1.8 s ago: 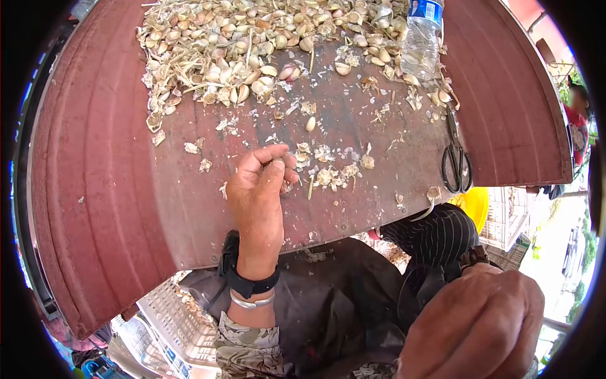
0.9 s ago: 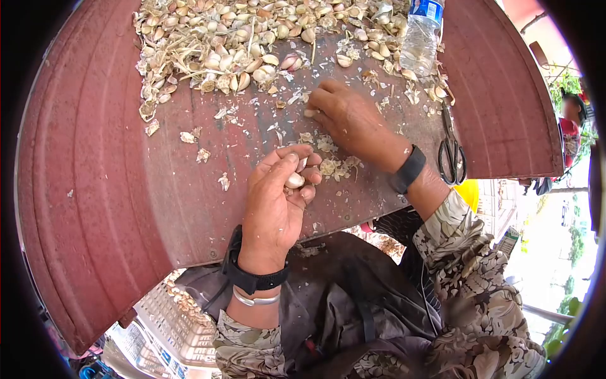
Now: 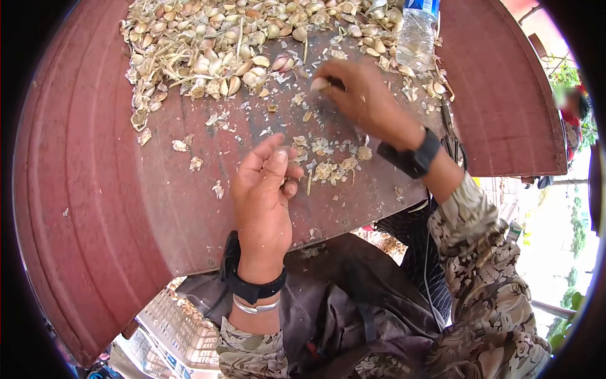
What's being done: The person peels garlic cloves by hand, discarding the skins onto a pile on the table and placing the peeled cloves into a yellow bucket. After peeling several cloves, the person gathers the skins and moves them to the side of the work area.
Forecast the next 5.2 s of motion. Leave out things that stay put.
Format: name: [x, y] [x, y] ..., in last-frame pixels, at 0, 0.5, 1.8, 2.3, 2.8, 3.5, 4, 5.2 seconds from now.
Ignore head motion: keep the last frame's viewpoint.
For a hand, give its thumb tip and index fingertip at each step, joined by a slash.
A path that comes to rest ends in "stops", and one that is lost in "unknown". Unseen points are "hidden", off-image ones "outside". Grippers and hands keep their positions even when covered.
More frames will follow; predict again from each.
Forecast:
plump beige garlic clove: [319, 84] [319, 156] hidden hidden hidden hidden hidden hidden
white garlic bulb piece: hidden hidden hidden hidden hidden [257, 127] [300, 148] [332, 137]
left hand: [281, 151]/[287, 142] [302, 155]/[310, 143] outside [162, 347]/[153, 337] [231, 207]/[230, 179] [238, 170]/[230, 149] [293, 162]/[282, 150] [284, 148]/[293, 134]
right hand: [326, 90]/[325, 80] [326, 167]/[328, 154] outside [368, 75]/[363, 62] [401, 53]/[377, 45] [261, 129]/[261, 119] [310, 149]/[302, 145] [347, 129]/[334, 131]

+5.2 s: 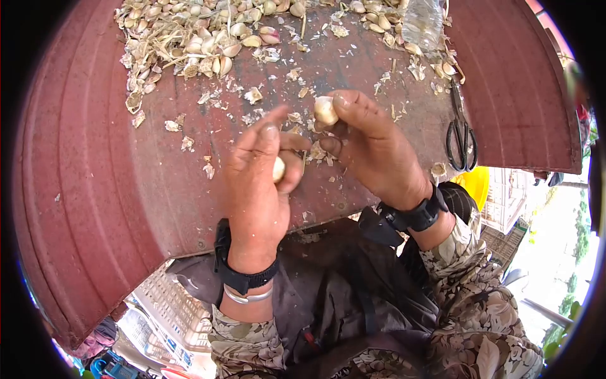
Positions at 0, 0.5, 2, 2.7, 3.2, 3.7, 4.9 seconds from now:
white garlic bulb piece: [325, 111] [277, 156] hidden hidden hidden hidden hidden
purple garlic clove: [269, 35] [269, 35] [317, 135] [350, 235] [404, 325] hidden hidden
left hand: [270, 123]/[283, 109] [270, 138]/[276, 134] [302, 141]/[316, 126] [361, 281]/[382, 253] [421, 367]/[429, 353] unknown
right hand: [341, 102]/[327, 105] [282, 22]/[284, 23] [337, 141]/[331, 139] [526, 215]/[524, 205] [439, 361]/[442, 355] [467, 319]/[454, 322] [315, 267]/[300, 234]

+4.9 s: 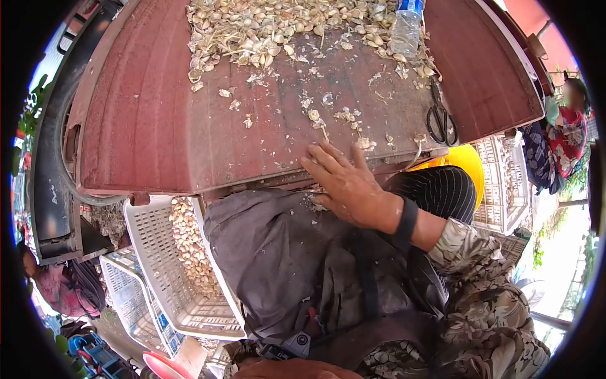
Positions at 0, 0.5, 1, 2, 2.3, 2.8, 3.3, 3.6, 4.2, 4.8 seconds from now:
large cream garlic clove: hidden hidden hidden [255, 109] [281, 127] [353, 179] [414, 247] [427, 249] [442, 262] [461, 277]
tan garlic clove: hidden hidden hidden hidden hidden hidden [430, 237] [443, 235] [461, 218] [491, 277]
left hand: outside [215, 239]/[236, 237] [160, 252]/[154, 239] [255, 127]/[256, 116] [260, 110]/[261, 103] [350, 179]/[349, 163] [410, 242]/[415, 223] [421, 245]/[432, 226] unknown
right hand: [319, 196]/[309, 162] [377, 242]/[361, 212] [325, 69]/[316, 51] [366, 109]/[354, 84] [390, 124]/[382, 98] [359, 197]/[364, 173] [434, 244]/[433, 233] [448, 241]/[438, 233] [465, 224]/[455, 212] [505, 356]/[516, 344]

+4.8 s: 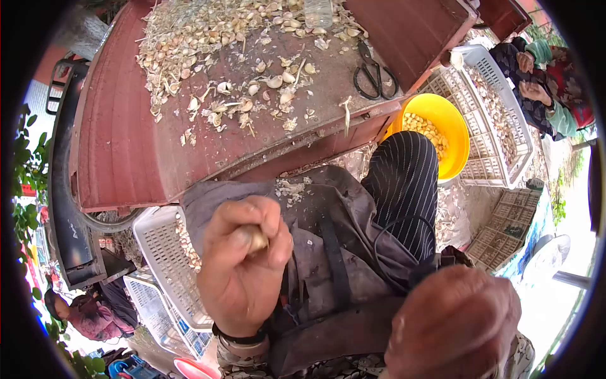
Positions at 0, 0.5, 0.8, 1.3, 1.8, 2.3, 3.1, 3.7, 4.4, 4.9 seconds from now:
large cream garlic clove: [256, 239] [282, 221] [269, 221] hidden hidden hidden hidden hidden hidden hidden
tan garlic clove: [346, 248] [355, 359] hidden hidden hidden hidden hidden hidden hidden hidden
large beige garlic clove: [274, 82] [274, 82] [274, 82] [272, 81] [310, 72] [324, 95] [348, 139] hidden hidden hidden
ivory garlic clove: [288, 78] [288, 78] [288, 78] [288, 78] [288, 78] [288, 78] [288, 78] [288, 78] [280, 76] [272, 106]
beige garlic clove: hidden hidden hidden hidden [262, 74] [277, 73] hidden hidden hidden hidden
left hand: [222, 240]/[251, 215] [239, 192]/[289, 183] [242, 207]/[267, 198] [171, 230]/[173, 220] [244, 172]/[250, 160] [266, 91]/[267, 85] [366, 233]/[342, 221] [193, 352]/[198, 328] [203, 337]/[185, 318] [231, 356]/[208, 350]
right hand: outside/[396, 378] [361, 346]/[362, 326] [295, 213]/[283, 197] [287, 95]/[276, 89] [313, 66]/[312, 65] [470, 230]/[435, 234] [355, 123]/[351, 126] [278, 98]/[279, 100] [282, 70]/[274, 77] [282, 92]/[259, 109]

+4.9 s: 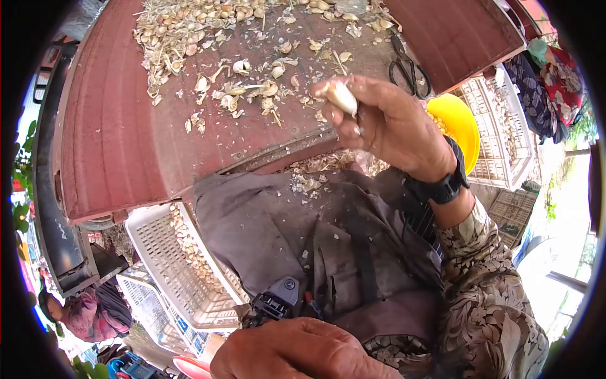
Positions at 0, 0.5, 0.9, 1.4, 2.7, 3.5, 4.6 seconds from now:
ivory garlic clove: [341, 97] [275, 171] [234, 223] [203, 266] hidden hidden hidden
papery tan garlic piece: [268, 88] [268, 88] [268, 88] [268, 88] [273, 102] [351, 158] [415, 165]
pointed garlic clove: hidden hidden hidden hidden [275, 82] [275, 82] [320, 134]
left hand: outside [155, 278]/[137, 262] [294, 248]/[321, 232] [191, 259]/[196, 245] [277, 96]/[276, 89] [269, 127]/[278, 112] [317, 137]/[332, 114]
right hand: [362, 83]/[330, 99] outside outside [356, 70]/[347, 61] [287, 96]/[282, 94] [375, 141]/[352, 141] [439, 146]/[421, 150]

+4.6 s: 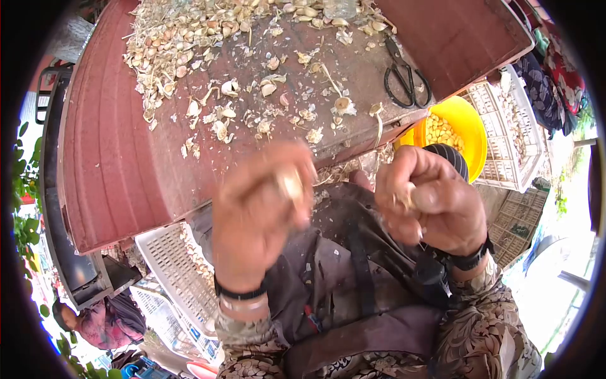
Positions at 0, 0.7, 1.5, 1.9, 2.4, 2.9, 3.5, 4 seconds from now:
papery tan garlic piece: [405, 196] [353, 186] [369, 164] [365, 159] [370, 161] [365, 179] hidden hidden
small pink garlic clove: [284, 99] [284, 99] [286, 99] [349, 162] [356, 165] [358, 174] hidden hidden
cream garlic clove: [268, 89] [268, 89] [268, 89] [268, 89] [280, 93] [220, 166] [150, 299] hidden
white garlic clove: hidden hidden hidden hidden hidden [212, 128] [207, 137] [202, 217]
left hand: [279, 196]/[299, 162] outside [300, 106]/[295, 102] [328, 123]/[326, 116] [283, 99]/[277, 89] outside [149, 303]/[146, 298] [216, 219]/[210, 199]
right hand: [422, 194]/[401, 197] [363, 173]/[342, 176] [361, 142]/[350, 152] [366, 136]/[349, 144] [363, 141]/[354, 149] [359, 154]/[348, 163] [216, 140]/[221, 128] [229, 209]/[232, 200]

